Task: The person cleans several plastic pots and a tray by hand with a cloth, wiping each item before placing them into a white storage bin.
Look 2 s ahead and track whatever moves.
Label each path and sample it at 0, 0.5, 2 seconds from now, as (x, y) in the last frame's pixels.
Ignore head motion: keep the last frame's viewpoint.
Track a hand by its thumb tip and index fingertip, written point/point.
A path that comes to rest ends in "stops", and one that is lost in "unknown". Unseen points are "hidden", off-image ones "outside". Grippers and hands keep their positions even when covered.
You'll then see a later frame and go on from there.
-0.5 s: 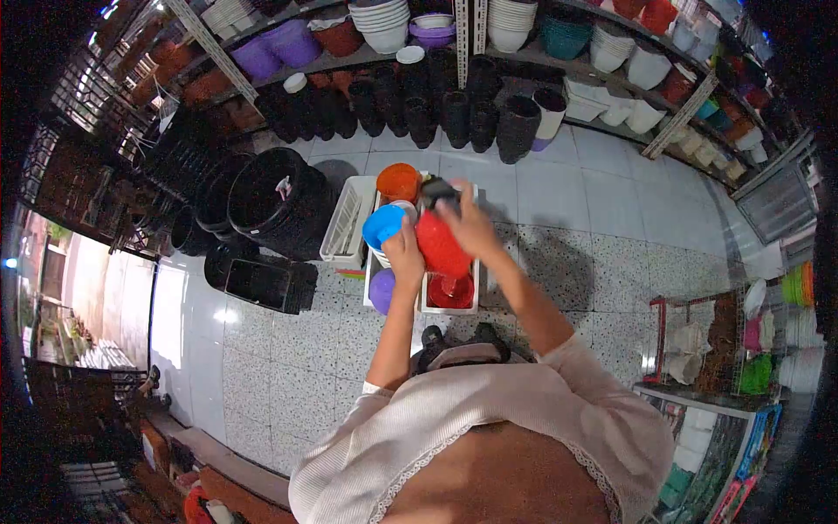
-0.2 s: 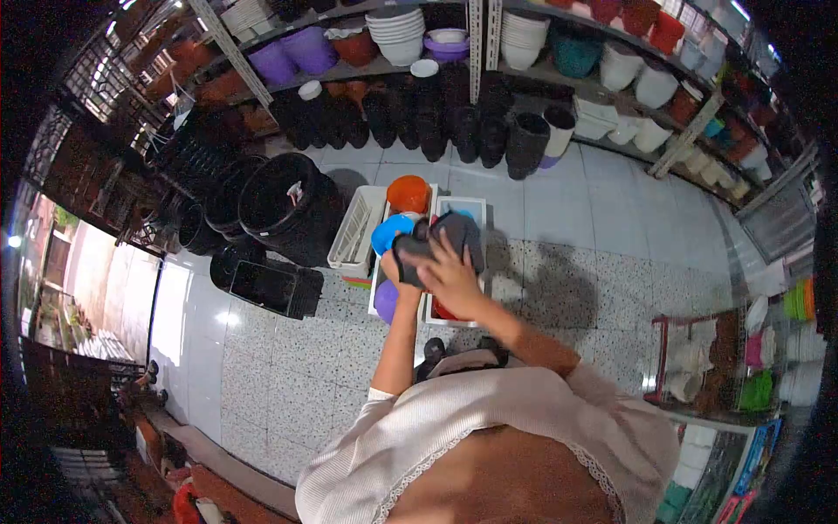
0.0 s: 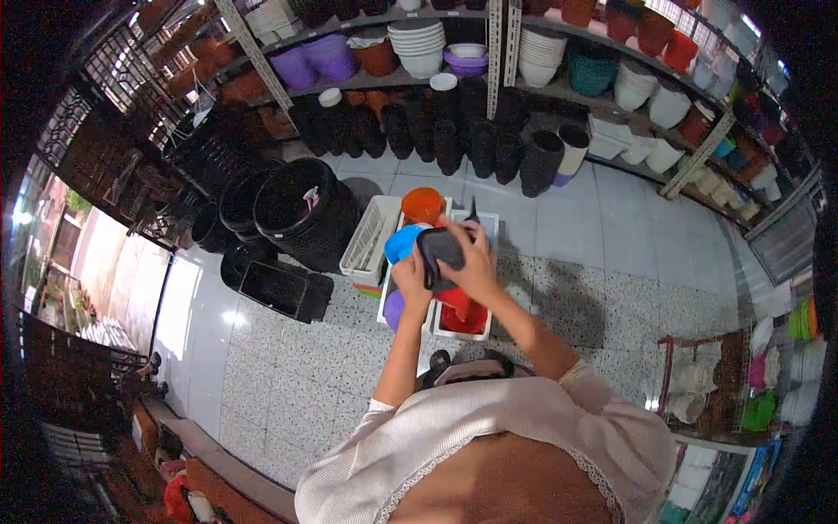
red plastic pot: (446, 286) (453, 296) (470, 289)
dark gray cloth: (440, 255) (451, 273) (465, 245)
left hand: (414, 245)/(420, 265) (427, 246)/(426, 267) (438, 245)/(437, 268)
right hand: (450, 256)/(448, 220) (445, 275)/(449, 237) (461, 237)/(467, 229)

